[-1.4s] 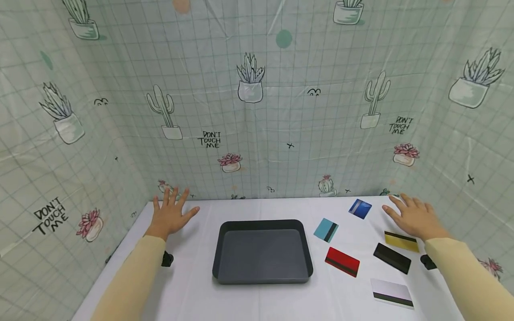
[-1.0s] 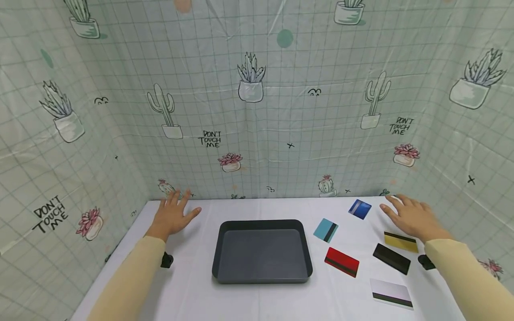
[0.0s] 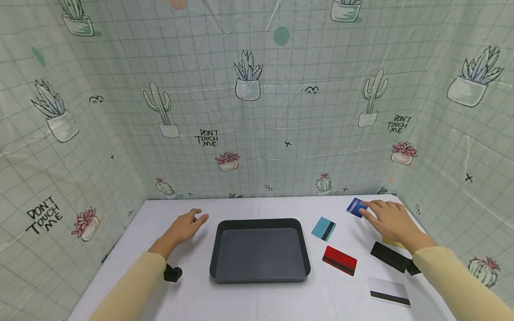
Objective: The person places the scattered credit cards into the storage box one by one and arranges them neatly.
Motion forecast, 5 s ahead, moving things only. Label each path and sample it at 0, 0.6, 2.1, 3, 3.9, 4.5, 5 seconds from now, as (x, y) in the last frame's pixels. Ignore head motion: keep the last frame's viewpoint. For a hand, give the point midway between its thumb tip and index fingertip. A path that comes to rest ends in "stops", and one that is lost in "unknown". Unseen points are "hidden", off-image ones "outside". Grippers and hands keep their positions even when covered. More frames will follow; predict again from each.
red VIP card: (340, 260) (340, 260) (338, 260) (337, 252) (340, 245) (328, 233) (310, 233)
left hand: (208, 213) (216, 226) (220, 234) stops
right hand: (362, 206) (355, 215) (335, 260) (337, 255) (342, 240) (332, 229) (318, 229)

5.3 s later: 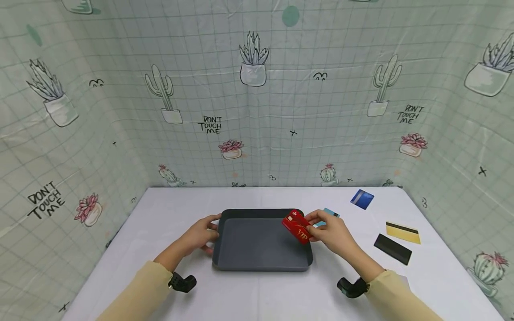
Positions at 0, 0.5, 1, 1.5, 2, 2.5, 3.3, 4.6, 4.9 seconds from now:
red VIP card: (298, 226) (274, 227) (256, 237) (244, 246) (236, 255) stops
right hand: (308, 223) (285, 225) (266, 234) (254, 240) (246, 245) (242, 249) (241, 253) (271, 234) (298, 221)

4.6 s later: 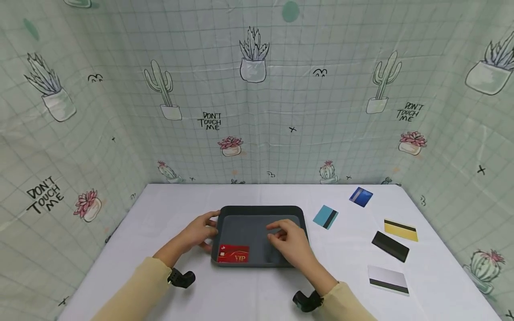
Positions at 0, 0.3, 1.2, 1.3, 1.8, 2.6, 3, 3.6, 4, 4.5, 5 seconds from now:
silvery white card: (388, 281) (388, 281) (388, 281) (388, 281) (388, 281) (375, 280) (365, 266) (349, 243) (343, 243) (350, 239) (347, 230)
right hand: (270, 231) (296, 218) (338, 228) (347, 232) (377, 255) (367, 267) (356, 262) (344, 242) (351, 238) (351, 237) (350, 225)

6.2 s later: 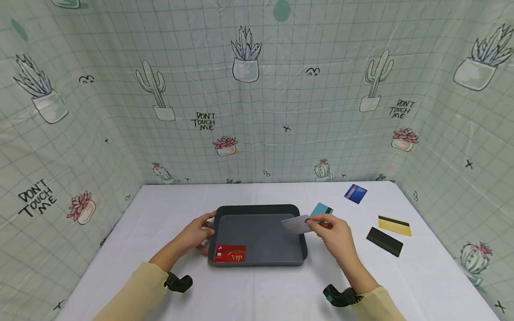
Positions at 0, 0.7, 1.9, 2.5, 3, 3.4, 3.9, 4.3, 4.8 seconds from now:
silvery white card: (298, 225) (272, 230) (239, 235) (235, 235) stops
right hand: (310, 219) (279, 224) (253, 230) (249, 230) (246, 230) (245, 230) (245, 230) (245, 232) (244, 237)

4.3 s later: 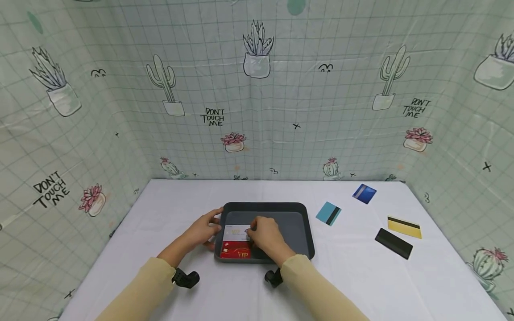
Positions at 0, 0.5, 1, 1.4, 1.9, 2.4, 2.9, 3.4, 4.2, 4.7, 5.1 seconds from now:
teal card: (328, 213) (328, 213) (328, 213) (328, 213) (328, 213) (328, 213) (329, 215) (330, 217) (343, 231) (341, 229) (330, 216)
right hand: (252, 229) (251, 235) (254, 230) (267, 220) (292, 202) (318, 207) (325, 216) (332, 213) (336, 214) (333, 215) (328, 206)

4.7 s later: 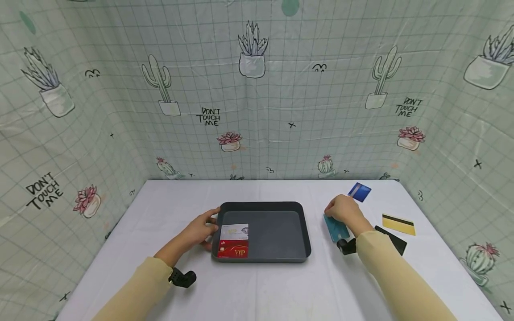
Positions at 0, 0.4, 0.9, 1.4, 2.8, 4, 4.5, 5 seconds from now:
teal card: (337, 227) (325, 215) (291, 192) (269, 209) (252, 215) (244, 216) (236, 217) (237, 217)
right hand: (329, 213) (324, 205) (304, 192) (281, 208) (268, 217) (251, 225) (244, 227) (243, 238)

